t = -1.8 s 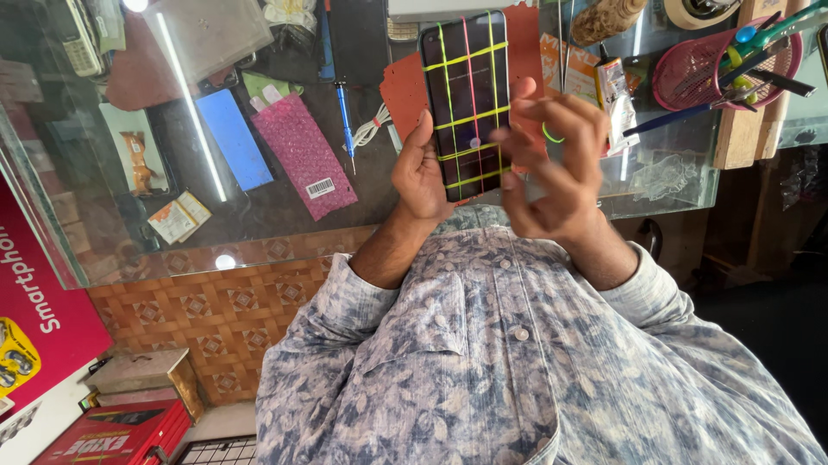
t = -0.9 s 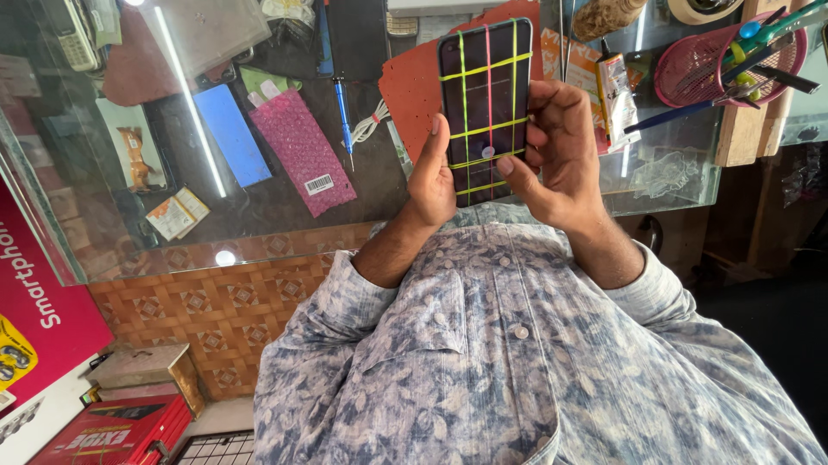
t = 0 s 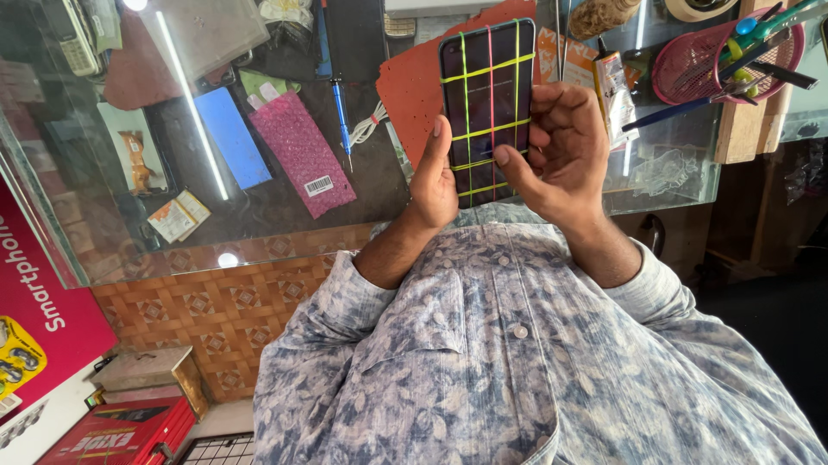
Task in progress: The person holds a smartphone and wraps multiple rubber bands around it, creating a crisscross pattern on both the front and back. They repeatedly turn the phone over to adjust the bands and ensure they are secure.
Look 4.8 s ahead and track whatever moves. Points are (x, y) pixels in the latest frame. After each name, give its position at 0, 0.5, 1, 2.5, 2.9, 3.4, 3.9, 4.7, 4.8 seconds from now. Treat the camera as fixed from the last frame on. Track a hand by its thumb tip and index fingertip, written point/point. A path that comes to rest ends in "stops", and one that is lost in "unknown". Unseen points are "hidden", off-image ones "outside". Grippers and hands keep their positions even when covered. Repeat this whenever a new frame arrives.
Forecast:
left hand: (453, 153)/(450, 119) (435, 130)/(463, 99) (454, 150)/(449, 115) (435, 128)/(478, 97) (452, 153)/(439, 118) (451, 148)/(438, 111) (442, 148)/(441, 115) (460, 157)/(432, 121) (469, 162)/(431, 122)
right hand: (502, 150)/(535, 98) (496, 151)/(533, 92) (519, 157)/(538, 97) (505, 149)/(532, 92) (477, 167)/(525, 89) (503, 166)/(522, 83) (505, 164)/(522, 86) (523, 174)/(539, 95) (525, 178)/(547, 95)

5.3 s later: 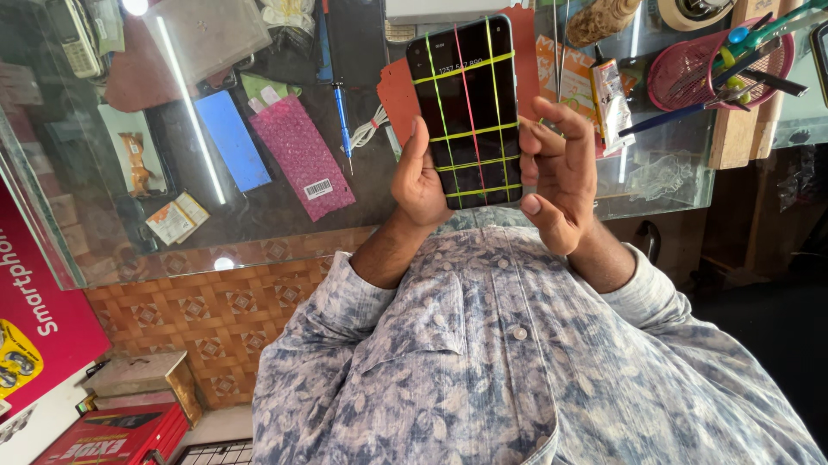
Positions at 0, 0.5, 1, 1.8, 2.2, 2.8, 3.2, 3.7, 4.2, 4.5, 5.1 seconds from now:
left hand: (419, 134)/(460, 118) (431, 149)/(453, 122) (431, 148)/(457, 124) (446, 156)/(436, 122) (436, 150)/(455, 119) (432, 150)/(455, 122) (446, 155)/(441, 126) (443, 154)/(441, 127) (431, 142)/(441, 114) (425, 119)/(464, 106) (427, 124)/(480, 101)
right hand: (523, 199)/(544, 104) (525, 186)/(534, 114) (534, 189)/(548, 101) (532, 189)/(555, 111) (531, 192)/(543, 112) (530, 195)/(548, 113) (526, 195)/(540, 111) (528, 201)/(550, 110) (511, 199)/(538, 110) (507, 210)/(531, 108) (512, 209)/(543, 109)

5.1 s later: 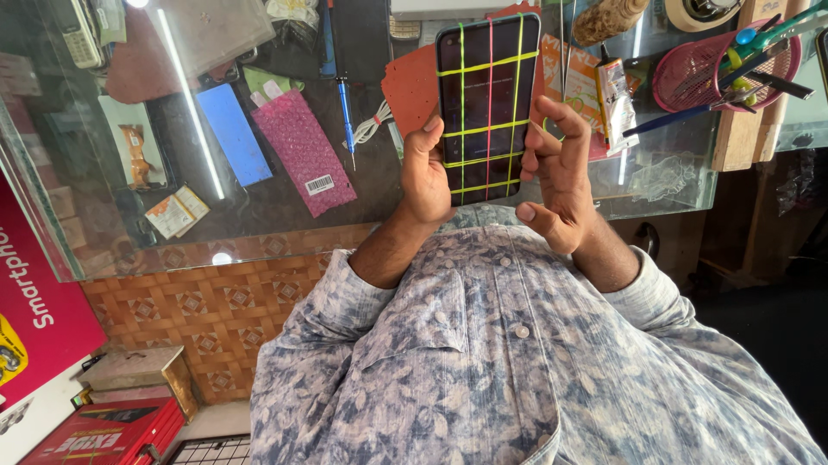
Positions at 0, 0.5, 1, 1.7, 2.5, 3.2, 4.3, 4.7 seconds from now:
left hand: (432, 120)/(486, 97) (435, 108)/(479, 92) (437, 111)/(493, 102) (442, 114)/(506, 96) (434, 105)/(512, 109) (430, 106)/(480, 108) (424, 101)/(516, 106) (406, 112)/(467, 81)
right hand: (516, 208)/(549, 107) (485, 213)/(472, 150) (516, 195)/(553, 93) (528, 187)/(550, 84) (529, 185)/(541, 89) (533, 187)/(544, 97) (534, 182)/(531, 110) (483, 168)/(485, 108)

